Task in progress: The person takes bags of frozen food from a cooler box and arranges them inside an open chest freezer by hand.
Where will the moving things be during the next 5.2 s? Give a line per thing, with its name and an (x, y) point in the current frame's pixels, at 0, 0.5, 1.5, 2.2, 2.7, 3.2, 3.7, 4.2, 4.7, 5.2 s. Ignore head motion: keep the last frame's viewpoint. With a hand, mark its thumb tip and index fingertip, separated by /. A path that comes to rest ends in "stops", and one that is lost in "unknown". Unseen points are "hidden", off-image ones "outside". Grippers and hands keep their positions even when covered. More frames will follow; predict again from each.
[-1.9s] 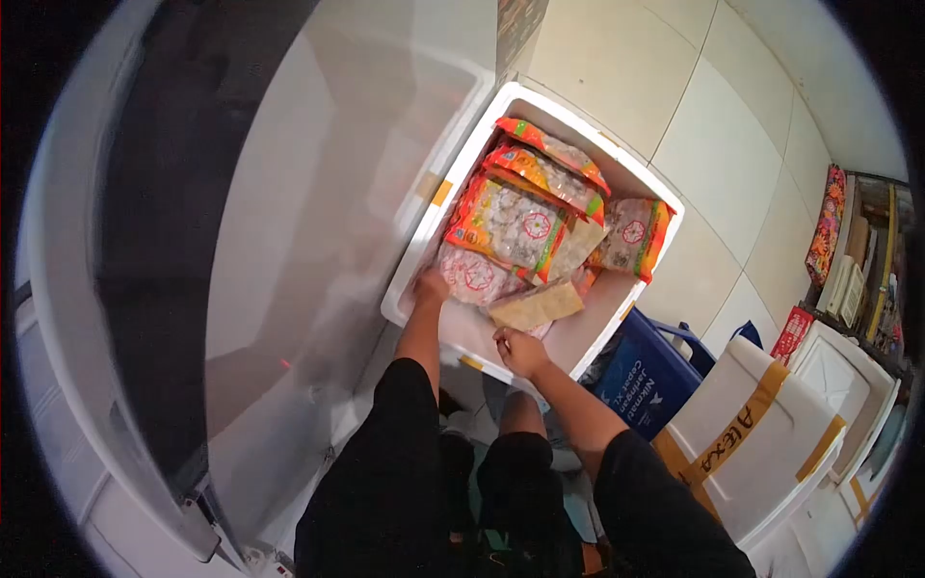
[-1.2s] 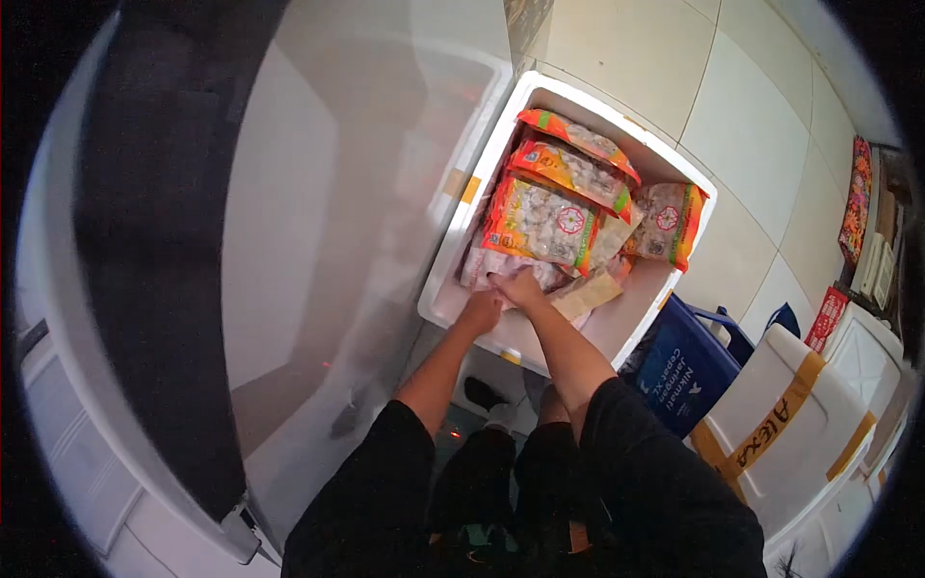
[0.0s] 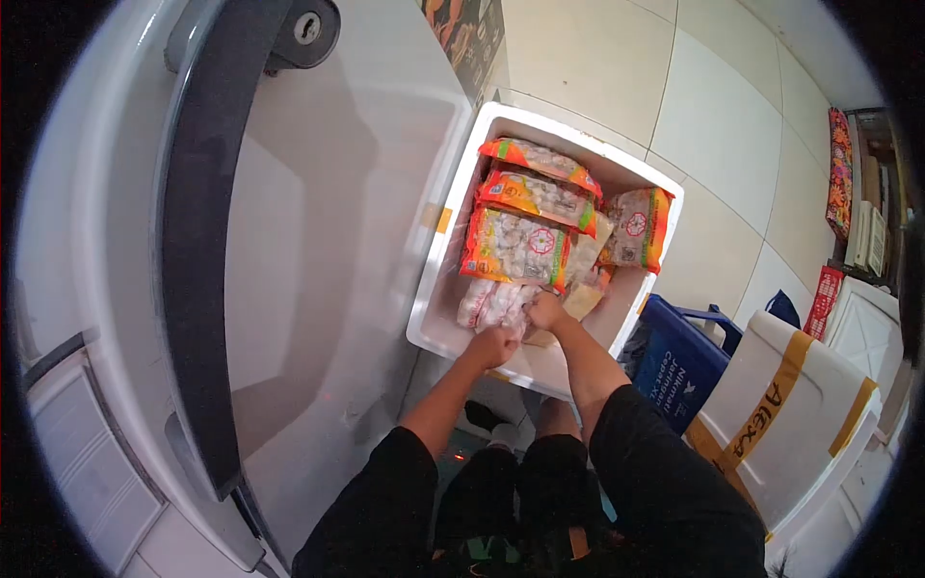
clear bag of white meatballs with red logo: (497, 305) (501, 299) (497, 296) (522, 322) (521, 319) (539, 315) (533, 301) (548, 314) (569, 372) (565, 514)
left hand: (515, 345)/(510, 343) (521, 298)/(503, 279) (504, 289)/(491, 268) (474, 275)/(463, 262) (513, 350)/(516, 310) (533, 350)/(540, 307) (518, 303)/(507, 281) (534, 297)/(527, 287) (575, 359)/(527, 325) outside/(433, 507)
right hand: (523, 307)/(531, 314) (531, 318)/(539, 324) (511, 291)/(514, 295) (549, 316)/(548, 323) (552, 301)/(553, 315) (580, 292)/(577, 310) (582, 264)/(590, 253) (567, 354)/(567, 326) (593, 408)/(603, 375) (602, 552)/(595, 505)

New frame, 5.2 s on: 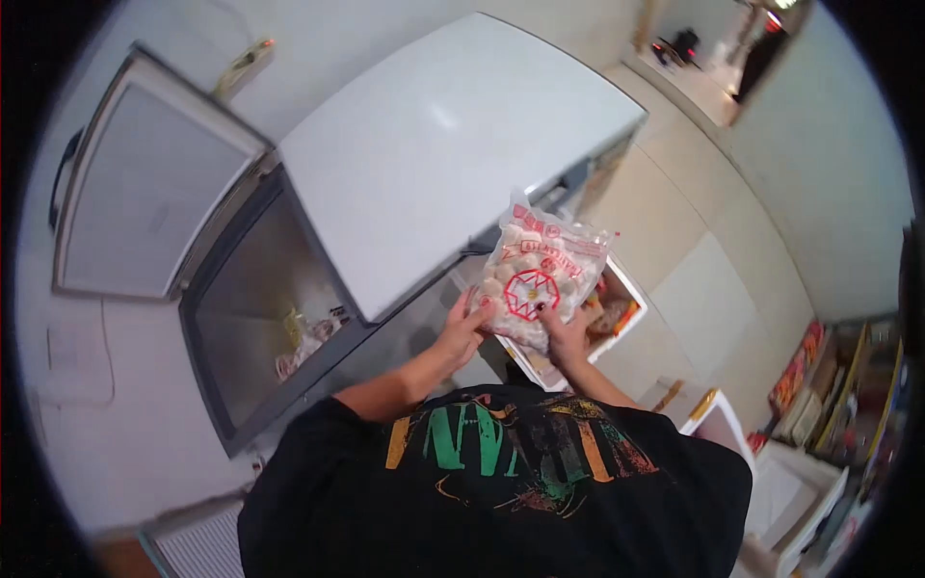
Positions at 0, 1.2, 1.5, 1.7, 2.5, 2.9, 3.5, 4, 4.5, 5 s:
clear bag of white meatballs with red logo: (539, 277) (328, 515) (328, 531) (327, 530) (354, 508) (324, 508) (394, 565) (426, 556) (417, 566) (416, 566)
left hand: (491, 305)/(488, 284) (324, 534)/(330, 524) (320, 540)/(320, 536) (316, 537)/(313, 536) (347, 516)/(346, 517) (350, 530)/(362, 531) (382, 571)/outside (426, 562)/outside (400, 551)/(387, 556) (412, 547)/(391, 545)
right hand: (542, 308)/(544, 297) (326, 499)/(322, 498) (324, 520)/(317, 516) (329, 515)/(317, 508) (349, 500)/(341, 495) (321, 501)/(316, 495) (352, 495)/(346, 489) (359, 485)/(356, 486) (367, 482)/(364, 485) (368, 484)/(364, 486)

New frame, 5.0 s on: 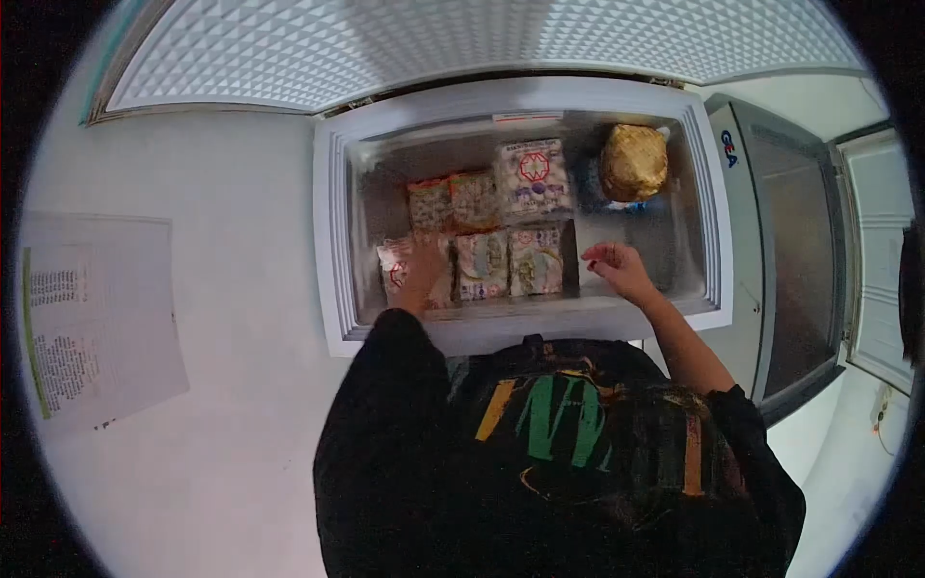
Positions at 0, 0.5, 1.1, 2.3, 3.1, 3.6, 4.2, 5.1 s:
clear bag of white meatballs with red logo: (413, 270) (369, 338) stops
clear bag of white meatballs with red logo: hidden hidden hidden (673, 371) (641, 350) (642, 347) (676, 359) (708, 420)
flat tan food pack: hidden hidden hidden (660, 387) (641, 385) (645, 387) (642, 389) hidden
left hand: (448, 266)/(440, 234) (368, 187)/(418, 140) (456, 168)/(460, 177) (678, 335)/(676, 335) (631, 338)/(642, 338) (629, 342)/(637, 335) (670, 350)/(669, 338) (709, 413)/(708, 406)
right hand: (596, 265)/(590, 256) (648, 201)/(582, 197) (555, 205)/(551, 210) (650, 364)/(650, 364) (634, 357)/(636, 356) (633, 359)/(641, 361) (628, 357)/(632, 364) (687, 407)/(683, 412)

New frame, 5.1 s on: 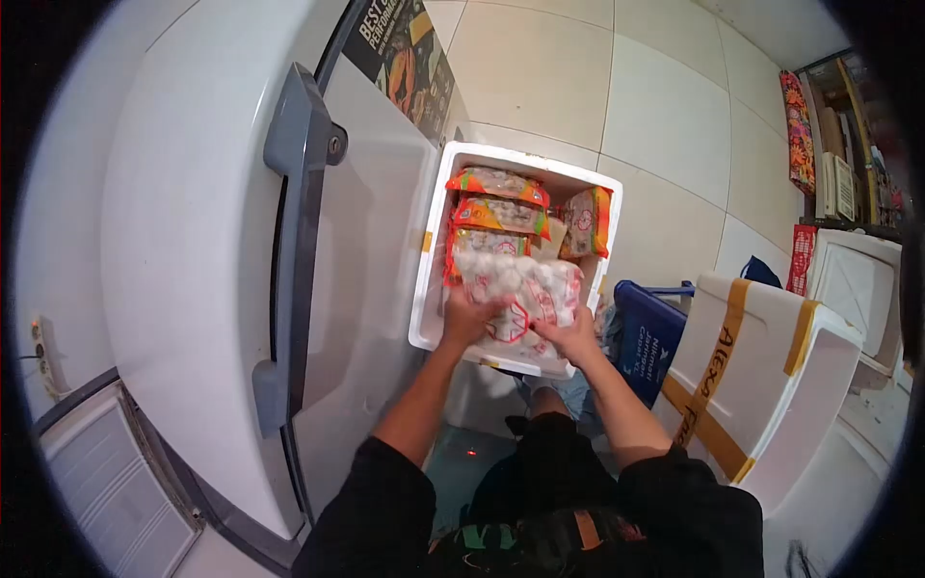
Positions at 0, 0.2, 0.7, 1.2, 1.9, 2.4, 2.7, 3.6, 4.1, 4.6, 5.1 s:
clear bag of white meatballs with red logo: (520, 298) (517, 293) (550, 329) (459, 449) outside outside outside (646, 547) (648, 559) (653, 549) (654, 561)
left hand: (508, 296)/(500, 284) (510, 282)/(495, 277) (537, 325)/(510, 322) (433, 457)/(428, 434) outside outside outside (651, 560)/(651, 573) (612, 572)/outside (630, 564)/(624, 569) (631, 575)/outside
right hand: (534, 324)/(543, 301) (537, 306)/(543, 286) (567, 340)/(581, 319) (481, 458)/(477, 424) outside outside outside outside outside outside (530, 560)/(530, 559)

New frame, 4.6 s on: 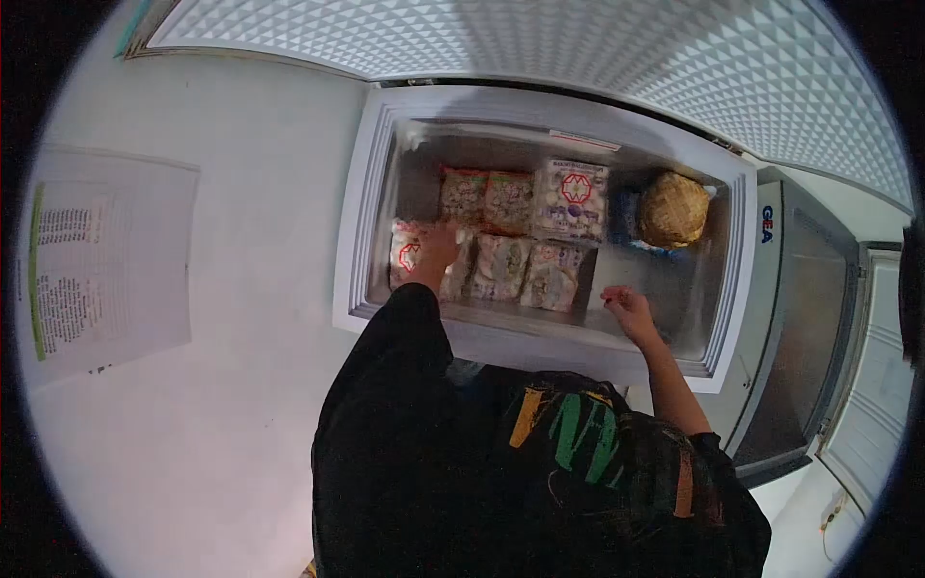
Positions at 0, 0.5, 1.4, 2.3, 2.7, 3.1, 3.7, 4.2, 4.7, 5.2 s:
clear bag of white meatballs with red logo: (426, 259) (427, 265) (567, 307) stops
clear bag of white meatballs with red logo: hidden hidden hidden hidden (603, 417) (603, 417) (603, 404) (600, 395) (603, 404) (615, 444)
left hand: (454, 246)/(452, 223) (455, 254)/(446, 217) (589, 240)/(600, 235) (765, 279)/(755, 301) (691, 442)/(686, 437) (644, 446)/(644, 440) (610, 407)/(612, 409) (599, 405)/(604, 404) (603, 408)/(612, 409) (616, 441)/(624, 444)
right hand: (610, 299)/(606, 294) (618, 322)/(615, 315) (668, 251)/(625, 245) (718, 385)/(695, 376) (678, 452)/(669, 455) (630, 443)/(624, 438) (610, 425)/(601, 429) (608, 421)/(599, 429) (608, 427)/(598, 431) (602, 448)/(602, 428)

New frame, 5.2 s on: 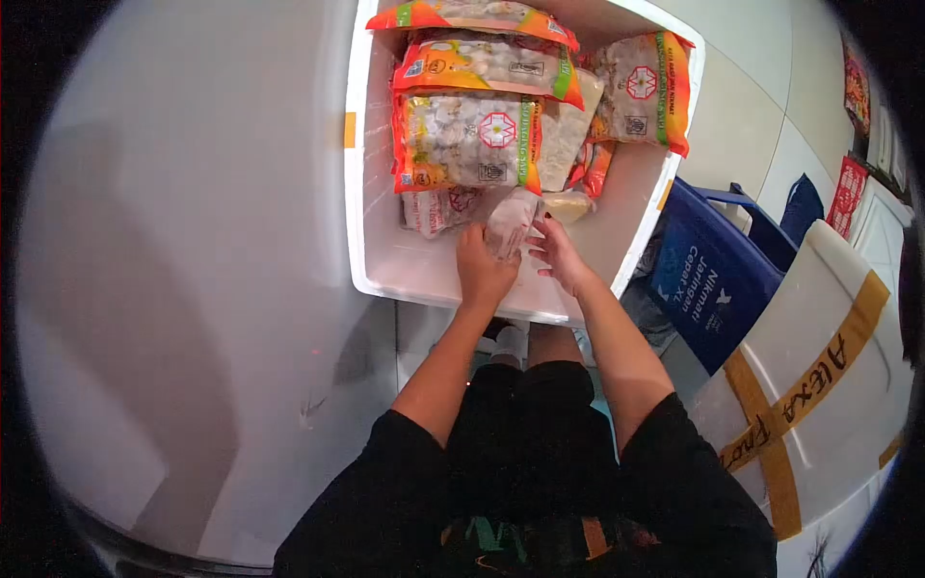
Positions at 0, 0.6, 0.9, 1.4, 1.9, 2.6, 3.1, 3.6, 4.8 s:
clear bag of white meatballs with red logo: (510, 223) (470, 272) (541, 264) (594, 285) (625, 412) outside outside (614, 528) (640, 499)
left hand: (513, 248)/(489, 229) (449, 323)/(430, 288) (463, 318)/(466, 272) (514, 236)/(518, 210) (593, 494)/(605, 403) outside outside (625, 540)/(626, 531) (623, 504)/(615, 507)
right hand: (543, 220)/(532, 224) (540, 299)/(551, 263) (561, 336)/(584, 268) (615, 335)/(630, 279) (660, 478)/(682, 385) outside outside (586, 565)/(575, 556) (567, 560)/(564, 557)

